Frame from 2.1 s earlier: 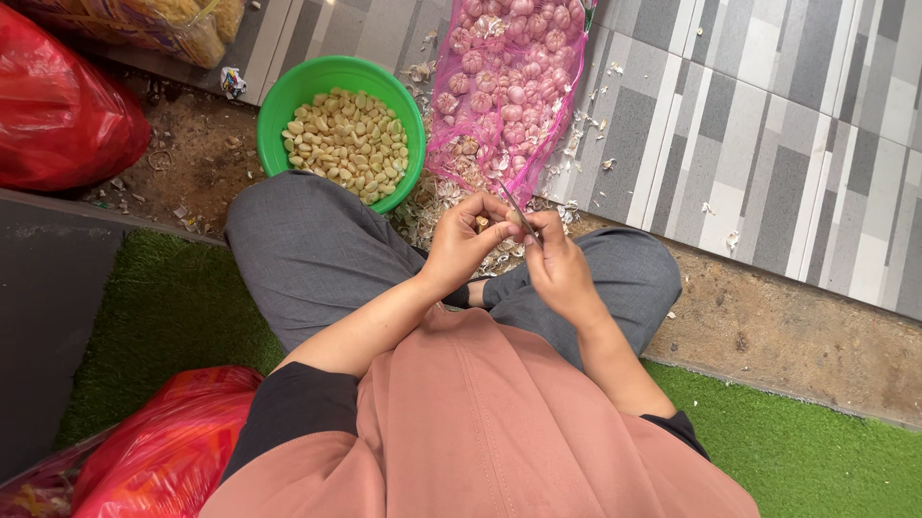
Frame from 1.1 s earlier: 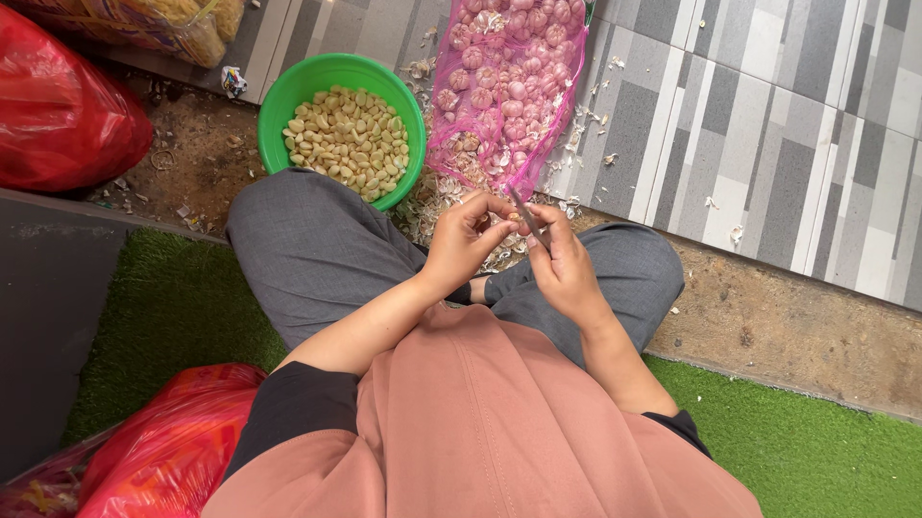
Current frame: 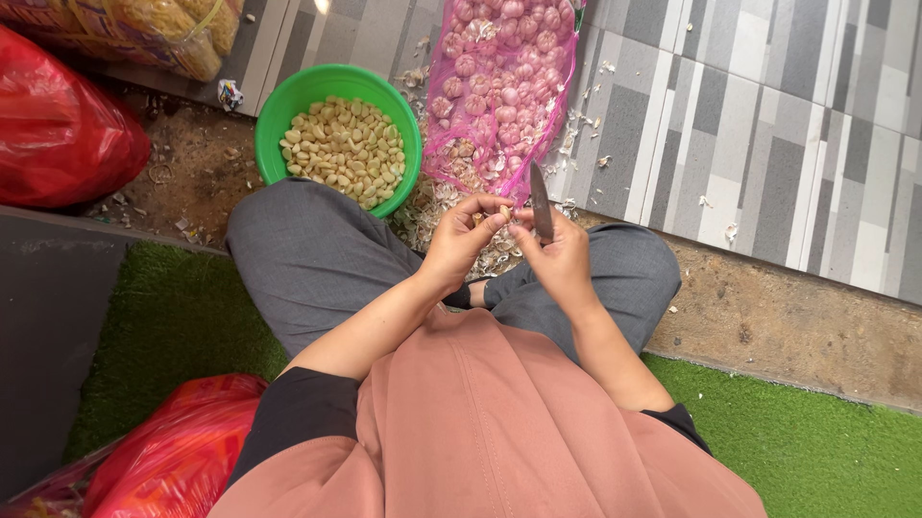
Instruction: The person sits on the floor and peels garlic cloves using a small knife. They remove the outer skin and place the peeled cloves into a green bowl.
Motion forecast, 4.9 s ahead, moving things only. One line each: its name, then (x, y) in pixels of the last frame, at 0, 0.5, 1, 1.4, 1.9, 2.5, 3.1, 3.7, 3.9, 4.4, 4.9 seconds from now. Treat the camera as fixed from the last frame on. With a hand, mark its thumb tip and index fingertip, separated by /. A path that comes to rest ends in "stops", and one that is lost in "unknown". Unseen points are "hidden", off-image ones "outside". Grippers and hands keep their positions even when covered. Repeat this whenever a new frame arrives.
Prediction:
small knife: (542, 210) (523, 211) (521, 228) (536, 200) (521, 221) (532, 194) (516, 215) (520, 218) (534, 194) (504, 211) (508, 221)
right hand: (511, 231)/(519, 216) (516, 231)/(520, 199) (516, 236)/(518, 212) (539, 218)/(536, 193) (524, 240)/(521, 209) (532, 219)/(532, 200) (518, 230)/(518, 205) (519, 227)/(519, 207) (530, 219)/(532, 190) (517, 236)/(514, 207) (522, 242)/(520, 207)

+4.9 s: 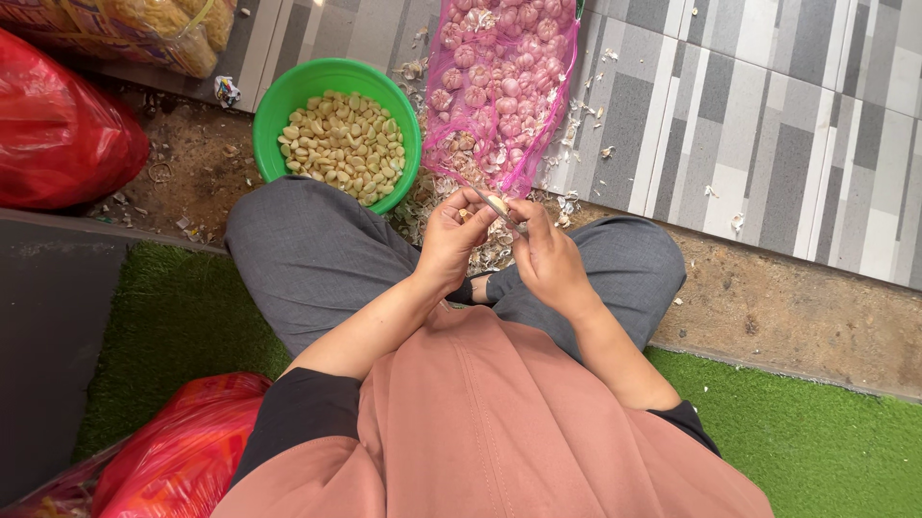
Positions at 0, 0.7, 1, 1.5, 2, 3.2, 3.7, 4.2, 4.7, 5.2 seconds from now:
small knife: (504, 217) (509, 217) (525, 206) (527, 219) (537, 210) (511, 212) (510, 214) (523, 199) (510, 211) (517, 198)
left hand: (493, 209)/(491, 202) (497, 212)/(493, 206) (507, 217)/(510, 204) (510, 223)/(505, 208) (511, 224)/(512, 205) (504, 222)/(496, 206) (504, 224)/(494, 211) (502, 217)/(506, 207) (504, 219)/(499, 203) (503, 220)/(498, 209)
right hand: (519, 239)/(516, 203) (519, 238)/(518, 210) (523, 229)/(520, 206) (527, 237)/(528, 206) (533, 220)/(539, 198) (516, 235)/(519, 206) (516, 235)/(518, 202) (519, 224)/(519, 209) stops

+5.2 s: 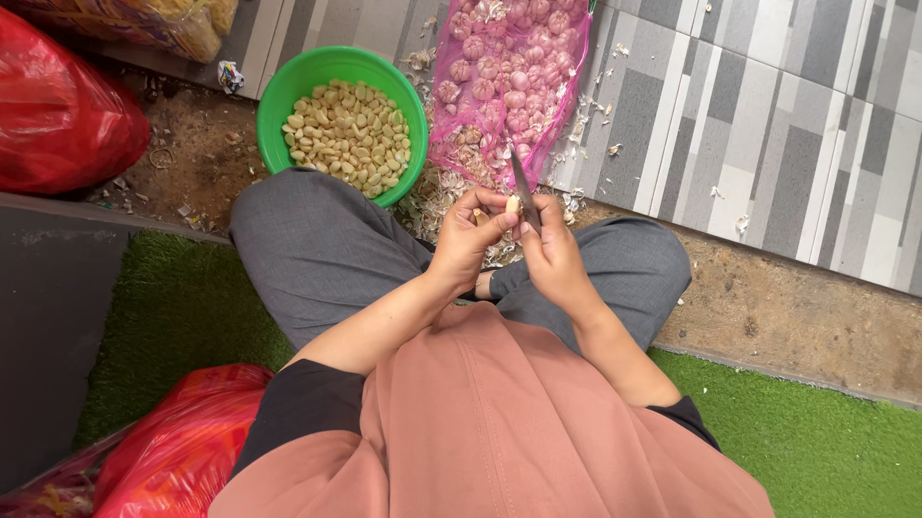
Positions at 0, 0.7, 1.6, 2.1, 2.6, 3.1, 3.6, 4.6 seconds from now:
small knife: (526, 197) (540, 190) (534, 208) (538, 191) (544, 204) (557, 212) (562, 208) (526, 197)
garlic clove: (483, 217) hidden (378, 153) (497, 185) (519, 210) (498, 207) (500, 205) (506, 208)
left hand: (511, 219)/(506, 208) (505, 209)/(507, 204) (370, 133)/(359, 125) (493, 179)/(500, 167) (519, 219)/(521, 200) (505, 212)/(514, 195) (504, 206)/(513, 183) (507, 216)/(500, 205)
right hand: (523, 227)/(522, 207) (534, 205)/(536, 190) (525, 225)/(521, 215) (534, 214)/(543, 195) (517, 235)/(531, 207) (529, 227)/(535, 214) (536, 216)/(540, 210) (520, 221)/(523, 205)

